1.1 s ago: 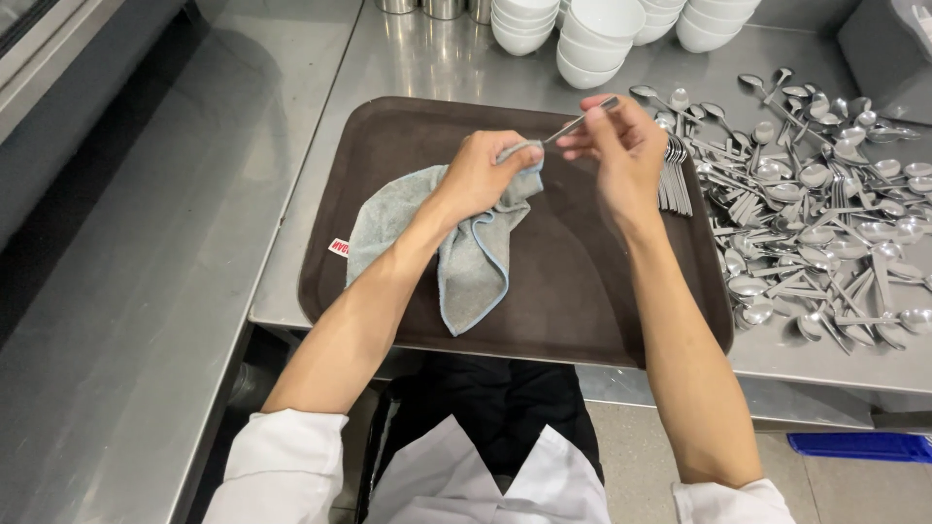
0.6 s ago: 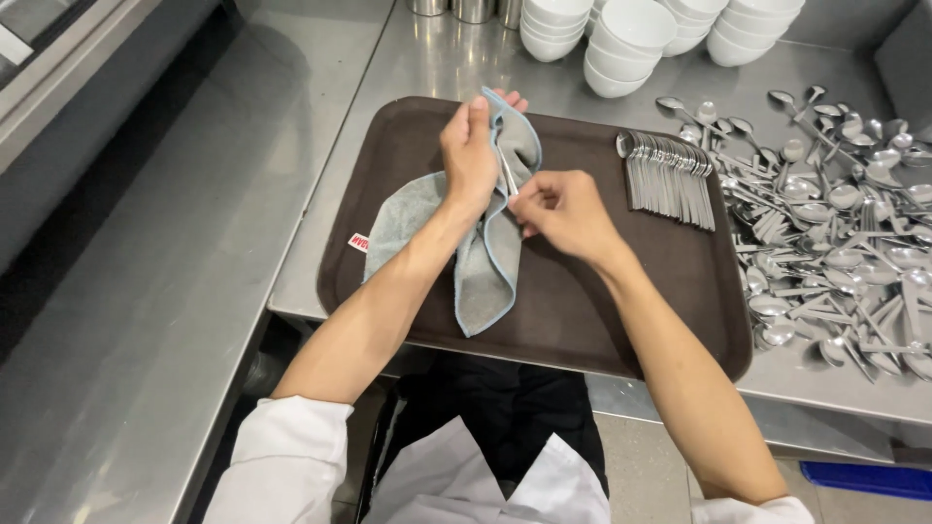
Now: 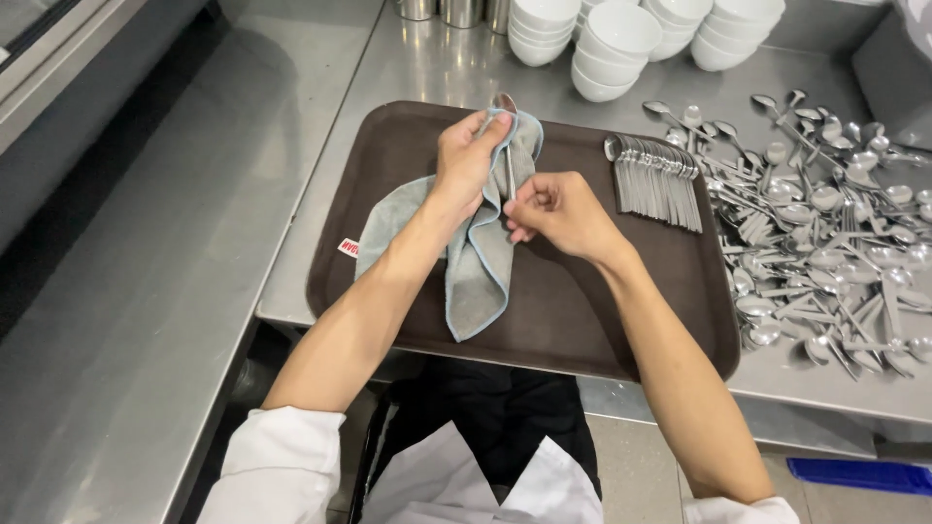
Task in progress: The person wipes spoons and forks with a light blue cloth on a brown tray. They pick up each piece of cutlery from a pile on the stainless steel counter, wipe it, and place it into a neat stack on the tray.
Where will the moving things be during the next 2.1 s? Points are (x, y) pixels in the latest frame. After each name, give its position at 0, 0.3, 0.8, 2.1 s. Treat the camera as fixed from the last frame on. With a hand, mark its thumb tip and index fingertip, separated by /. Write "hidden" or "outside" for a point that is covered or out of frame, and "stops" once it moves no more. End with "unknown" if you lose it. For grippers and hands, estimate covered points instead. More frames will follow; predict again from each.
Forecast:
small metal spoon: (510, 157) (548, 145) (556, 136) (511, 175)
right hand: (508, 210)/(508, 210) (581, 162)/(577, 159) (581, 144)/(578, 148) (517, 221)/(516, 210)

